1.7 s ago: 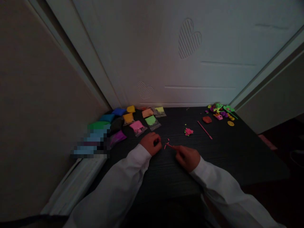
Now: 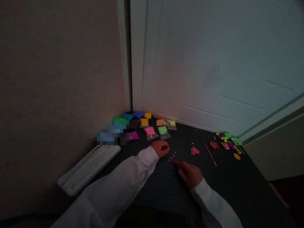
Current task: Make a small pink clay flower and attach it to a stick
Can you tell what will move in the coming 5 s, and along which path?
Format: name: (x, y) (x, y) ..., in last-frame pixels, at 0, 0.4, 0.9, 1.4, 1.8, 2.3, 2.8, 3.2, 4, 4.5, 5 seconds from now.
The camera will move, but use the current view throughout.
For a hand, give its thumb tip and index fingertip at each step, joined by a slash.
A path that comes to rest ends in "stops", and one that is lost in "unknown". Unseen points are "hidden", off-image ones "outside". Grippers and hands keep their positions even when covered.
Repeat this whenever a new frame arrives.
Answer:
pink clay cutting tool: (175, 162) (186, 158) (187, 158) hidden hidden hidden hidden hidden hidden hidden hidden
small pink clay piece: (169, 160) (169, 160) (168, 160) (162, 145) (164, 137) (160, 138) (166, 136) (162, 139) (162, 135) (169, 138) (169, 138)
left hand: (169, 149)/(167, 148) (167, 153)/(166, 152) (168, 162)/(168, 159) (163, 144)/(163, 144) (163, 136)/(165, 136) (161, 133)/(164, 135) (165, 140)/(167, 134) (162, 135)/(164, 138) (164, 136)/(165, 133) (169, 145)/(169, 139) (170, 143)/(170, 138)
right hand: (179, 167)/(174, 163) (190, 166)/(186, 158) (190, 160)/(186, 155) (188, 151)/(185, 145) (188, 150)/(185, 146) (187, 150)/(183, 147) (187, 151)/(183, 147) (187, 151)/(183, 147) (187, 151)/(183, 148) (184, 152)/(184, 144) (187, 150)/(185, 143)

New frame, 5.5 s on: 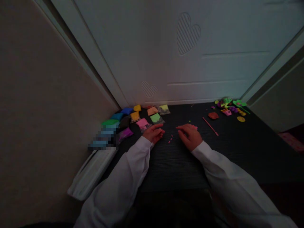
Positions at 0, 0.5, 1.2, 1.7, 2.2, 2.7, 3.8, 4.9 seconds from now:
small pink clay piece: (171, 135) (171, 136) (178, 132) (181, 128) (181, 129) (181, 130) (180, 130) (180, 127)
right hand: (180, 132)/(176, 129) (173, 137)/(171, 136) (178, 133)/(180, 133) (182, 130)/(184, 135) (182, 130)/(182, 133) (181, 131)/(183, 134) (181, 132)/(181, 134) (182, 131)/(178, 128)

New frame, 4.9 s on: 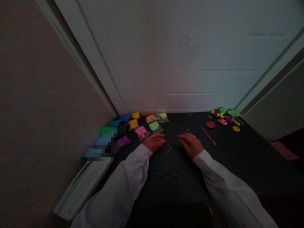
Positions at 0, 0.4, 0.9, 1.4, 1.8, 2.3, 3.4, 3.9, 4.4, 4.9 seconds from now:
small pink clay piece: (164, 136) (163, 135) (164, 137) (162, 138) (165, 142) (166, 147) stops
small pink clay piece: (179, 136) (177, 144) (178, 142) (178, 142) (177, 142) (174, 150) stops
small pink clay piece: (170, 148) (170, 148) (170, 148) (170, 148) (170, 148) (170, 148) (177, 142) (179, 141) (178, 141) (177, 145)
left hand: (162, 140)/(164, 137) (161, 137)/(163, 136) (162, 137)/(164, 137) (161, 136)/(163, 136) (164, 141)/(164, 140) (166, 149)/(168, 145) (159, 139)/(160, 138) stops
right hand: (181, 140)/(177, 137) (177, 144)/(180, 144) (178, 143)/(179, 142) (178, 143)/(179, 140) (177, 144)/(177, 141) (174, 151)/(174, 146) (178, 143)/(177, 143) (179, 141)/(181, 146) (178, 142)/(178, 143) (176, 146)/(179, 146)

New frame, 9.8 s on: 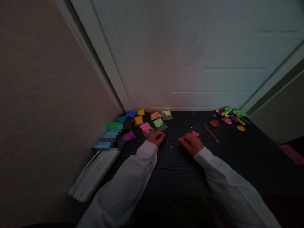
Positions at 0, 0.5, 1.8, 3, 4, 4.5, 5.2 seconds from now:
small pink clay piece: (180, 139) (180, 139) (173, 143) stops
small pink clay piece: (171, 147) (171, 147) (171, 147) (183, 134) (181, 138) (180, 138) (179, 141)
right hand: (180, 140)/(182, 143) (180, 141)/(181, 142) (175, 145)/(173, 142) (184, 136)/(182, 133) (181, 137)/(185, 142) (181, 138)/(183, 143) (179, 141)/(182, 144)

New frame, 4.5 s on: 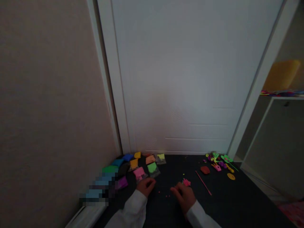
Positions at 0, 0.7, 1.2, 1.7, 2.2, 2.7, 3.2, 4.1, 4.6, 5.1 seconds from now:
right hand: (172, 188)/(176, 195) (171, 192)/(175, 197) (172, 191)/(170, 191) (171, 193)/(173, 195) (174, 189)/(170, 188) (172, 192)/(174, 195) (173, 190)/(172, 193) (174, 191)/(176, 194) (175, 190)/(173, 190) (175, 189)/(176, 195)

